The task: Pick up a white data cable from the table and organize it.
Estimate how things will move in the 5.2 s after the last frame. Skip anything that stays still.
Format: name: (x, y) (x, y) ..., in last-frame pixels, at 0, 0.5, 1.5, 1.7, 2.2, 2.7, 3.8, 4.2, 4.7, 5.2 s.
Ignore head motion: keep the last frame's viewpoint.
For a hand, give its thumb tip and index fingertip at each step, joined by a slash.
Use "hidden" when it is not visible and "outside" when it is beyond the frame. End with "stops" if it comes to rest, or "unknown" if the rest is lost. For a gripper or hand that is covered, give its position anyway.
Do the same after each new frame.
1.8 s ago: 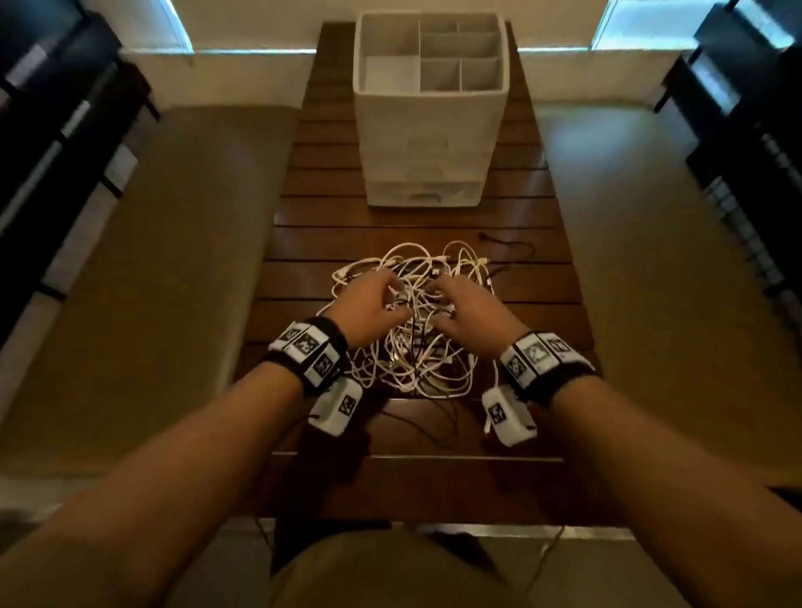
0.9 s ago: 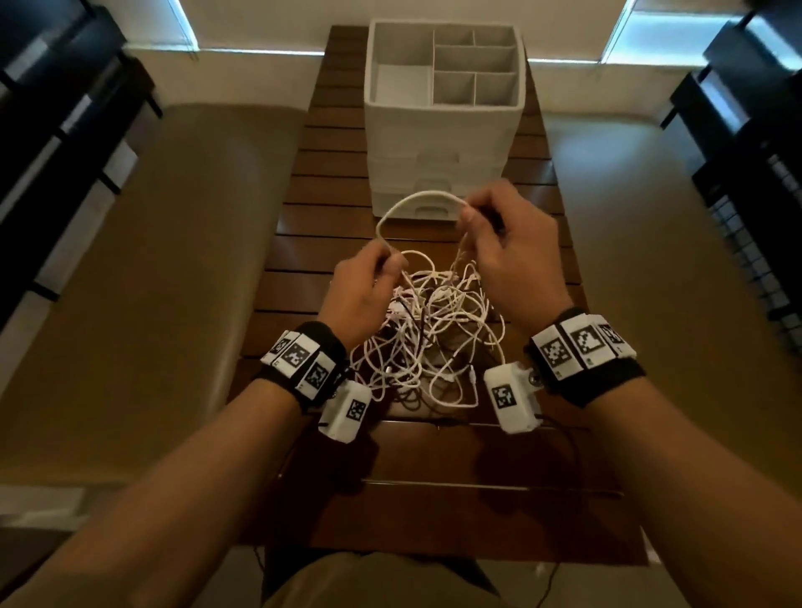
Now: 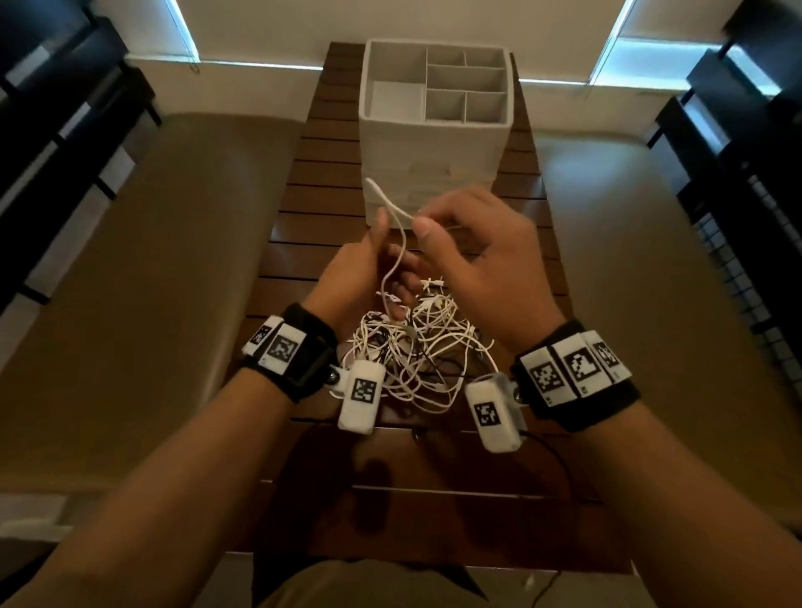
white data cable: (393, 211) (418, 184) (436, 274) (414, 260) (390, 238) (417, 239) (387, 207) (370, 239) (340, 280) (329, 276)
left hand: (388, 210)/(428, 275) (421, 186)/(444, 210) (400, 279)/(417, 291) (390, 195)/(420, 236) (383, 127)/(402, 145) (424, 279)/(423, 288) (389, 204)/(417, 217) (225, 73)/(266, 126) (299, 147)/(320, 205) (242, 129)/(274, 187)
right hand: (428, 216)/(426, 227) (434, 238)/(458, 219) (409, 223)/(397, 207) (410, 238)/(386, 210) (428, 298)/(416, 314) (419, 194)/(402, 210) (404, 207)/(399, 224) (436, 295)/(447, 330) (423, 336)/(427, 361) (434, 377)/(434, 380)

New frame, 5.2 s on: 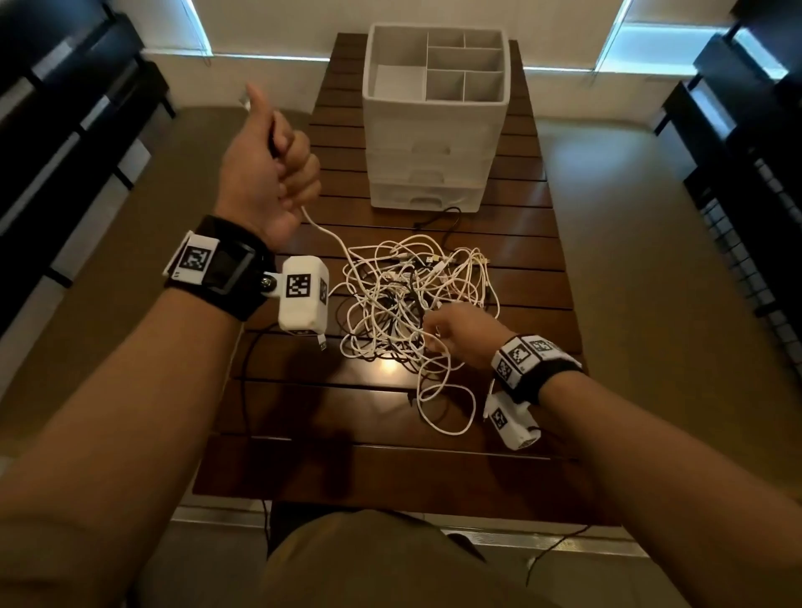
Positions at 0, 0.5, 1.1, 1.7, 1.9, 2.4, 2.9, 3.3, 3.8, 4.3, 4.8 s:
white data cable: (333, 236) (336, 247) (339, 257) (366, 235) (351, 252) (351, 254) (333, 269) (392, 381) (397, 386) (405, 384) (411, 367)
left hand: (254, 98)/(283, 150) (270, 109)/(297, 170) (280, 118)/(300, 178) (334, 110)/(333, 157) (251, 82)/(238, 122) (239, 100)/(244, 160) (123, 119)/(146, 173) (224, 162)/(233, 210) (257, 178)/(257, 225) (275, 190)/(270, 237) (310, 208)/(306, 253)
right hand: (433, 342)/(433, 344) (425, 326)/(420, 323) (467, 316)/(467, 314) (349, 335)/(349, 342) (410, 330)/(420, 356) (456, 319)/(467, 346) (513, 306)/(522, 326) (469, 343)/(490, 348) (417, 327)/(397, 316) (463, 306)/(474, 303) (473, 297)/(478, 282)

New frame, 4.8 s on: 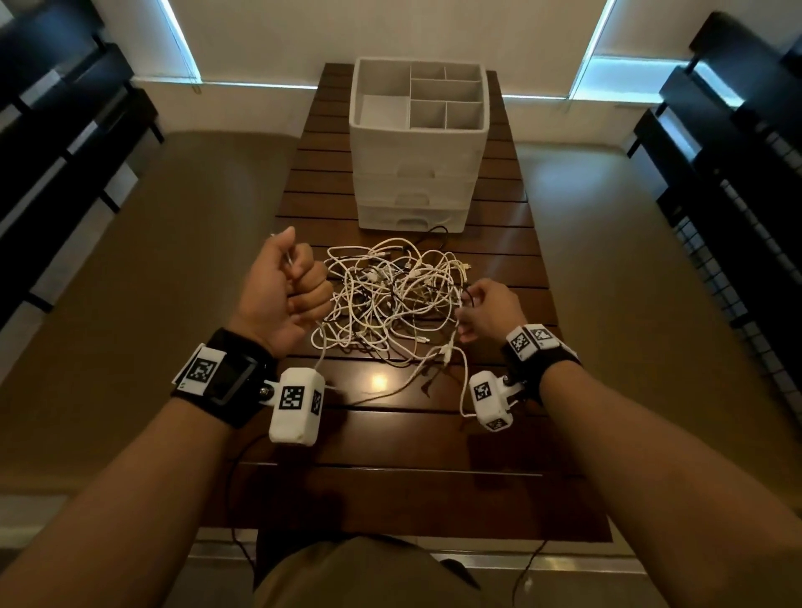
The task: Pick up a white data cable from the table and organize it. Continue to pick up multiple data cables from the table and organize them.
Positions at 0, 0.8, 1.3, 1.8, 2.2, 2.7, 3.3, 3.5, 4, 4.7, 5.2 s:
white data cable: (401, 387) (401, 386) (397, 390) (388, 385) (389, 385) (390, 387) (387, 390) (388, 388) (391, 387) (385, 387) (374, 383)
black data cable: (432, 376) (387, 259) (379, 263) (363, 286) (368, 255) (365, 270) (381, 305) (366, 283) (358, 291) (401, 334) (364, 305)
left hand: (299, 232)/(295, 276) (351, 231)/(385, 259) (370, 258)/(364, 290) (286, 217)/(305, 230) (359, 245)/(371, 259) (344, 243)/(363, 252) (336, 246)/(352, 255) (353, 257)/(371, 265) (336, 237)/(352, 247) (355, 247)/(384, 285) (327, 217)/(337, 242)
right hand: (461, 316)/(465, 301) (393, 256)/(390, 282) (395, 267)/(383, 275) (448, 343)/(446, 348) (367, 274)/(365, 259) (377, 299)/(378, 277) (410, 348)/(415, 343) (362, 294)/(370, 290) (371, 325)/(382, 333) (393, 293)/(402, 306) (403, 381)/(416, 387)

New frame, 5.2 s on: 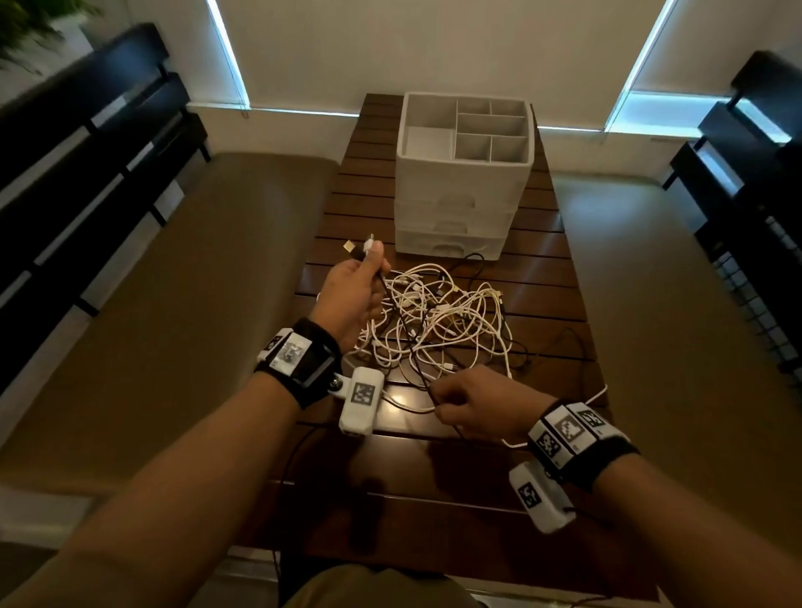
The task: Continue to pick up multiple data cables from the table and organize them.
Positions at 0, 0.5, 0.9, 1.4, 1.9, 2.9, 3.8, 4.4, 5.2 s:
white data cable: (414, 411) (430, 410) (421, 419) (404, 322) (443, 355) (444, 444) (434, 436) (417, 439) (447, 453)
black data cable: (407, 332) (422, 396) (431, 399) (398, 322) (436, 359) (454, 428) (410, 383) (413, 388) (429, 387)
left hand: (376, 244)/(385, 269) (370, 240)/(383, 271) (387, 223)/(396, 257) (284, 230)/(270, 260) (323, 249)/(325, 291) (355, 265)/(379, 298) (385, 250)/(390, 284) (385, 277)/(363, 306) (397, 348)/(410, 336)
right hand: (441, 411)/(455, 418) (420, 348)/(430, 330) (401, 322)/(394, 325) (471, 331)/(497, 358) (509, 372)/(543, 399) (538, 364)/(540, 354) (384, 360)/(383, 332) (417, 401)/(430, 385) (377, 309)/(369, 317)

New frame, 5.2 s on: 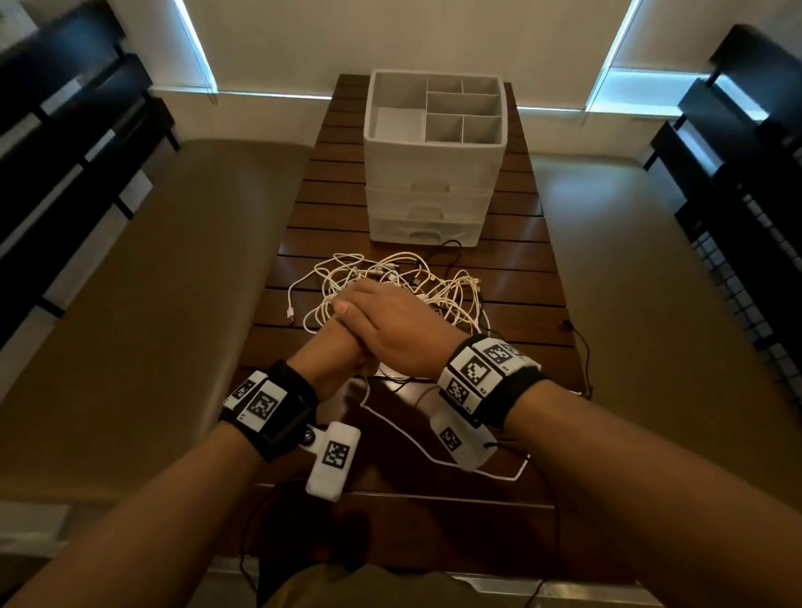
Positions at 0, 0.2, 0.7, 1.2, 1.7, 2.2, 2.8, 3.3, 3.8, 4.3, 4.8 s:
white data cable: (420, 449) (431, 457) (423, 463) (430, 463) (434, 424) (430, 441) (425, 449) (440, 424) (439, 402) (421, 442) (431, 423)
black data cable: (401, 381) (402, 382) (390, 381) (396, 377) (415, 381) (405, 374) (399, 381) (414, 383) (339, 185) (344, 209) (349, 230)
white data cable: hidden hidden hidden (403, 220) (391, 288) (391, 159) (411, 212) (374, 300) (371, 235) (406, 248) (379, 234)
left hand: (367, 342)/(378, 330) (377, 300)/(364, 336) (347, 291)/(346, 320) (377, 292)/(399, 302) (353, 232)/(377, 240) (385, 291)/(392, 305) (374, 286)/(398, 288) (356, 223)/(374, 237) (362, 197)/(383, 216) (366, 237)/(403, 278) (371, 248)/(389, 249)
right hand: (340, 302)/(334, 311) (367, 269)/(355, 251) (425, 312)/(418, 310) (411, 215)/(419, 233) (394, 307)/(400, 316) (391, 170)/(375, 183) (426, 233)/(424, 245) (407, 369)/(414, 371) (404, 280)/(408, 260) (404, 218)/(390, 206) (432, 258)/(427, 238)

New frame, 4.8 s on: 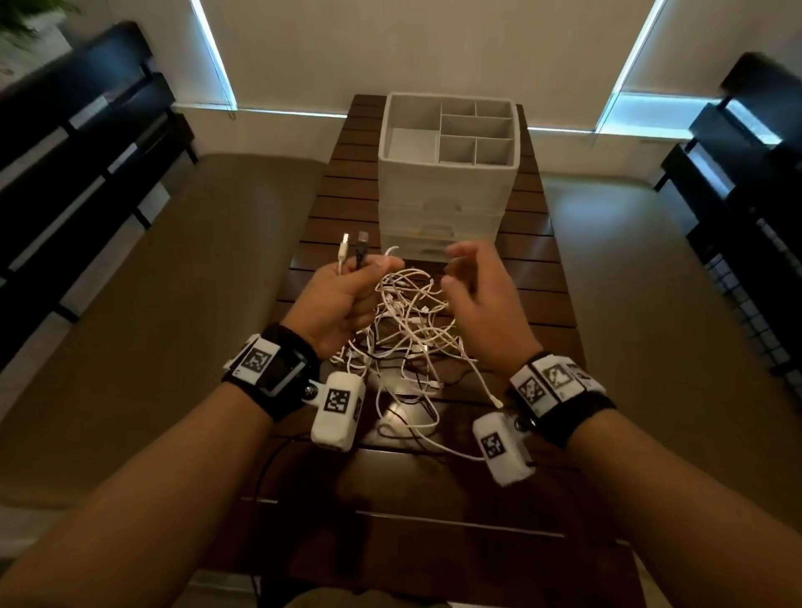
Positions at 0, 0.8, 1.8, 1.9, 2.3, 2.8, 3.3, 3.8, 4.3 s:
white data cable: (439, 445) (430, 450) (427, 456) (431, 457) (430, 456) (429, 465) (451, 469) (401, 389) (360, 333)
black data cable: (362, 248) (357, 250) (382, 260) (378, 255) (393, 264) (390, 275) (399, 245) (346, 225) (353, 328)
white data cable: (391, 253) (382, 281) (389, 323) (387, 323) (405, 359) (417, 406) (416, 413) (415, 413) (367, 338)
left hand: (383, 266)/(401, 268) (376, 258)/(393, 272) (399, 266)/(393, 290) (392, 262)/(391, 291) (406, 271)/(406, 298) (410, 285)/(397, 317) (404, 275)/(399, 295) (372, 216)/(356, 263) (298, 214)/(281, 261)
right hand: (443, 279)/(439, 258) (396, 339)/(392, 341) (390, 344)/(397, 358) (394, 338)/(401, 351) (410, 257)/(407, 265) (395, 266)/(398, 263) (370, 252)/(376, 273) (361, 335)/(381, 360) (397, 352)/(427, 378)

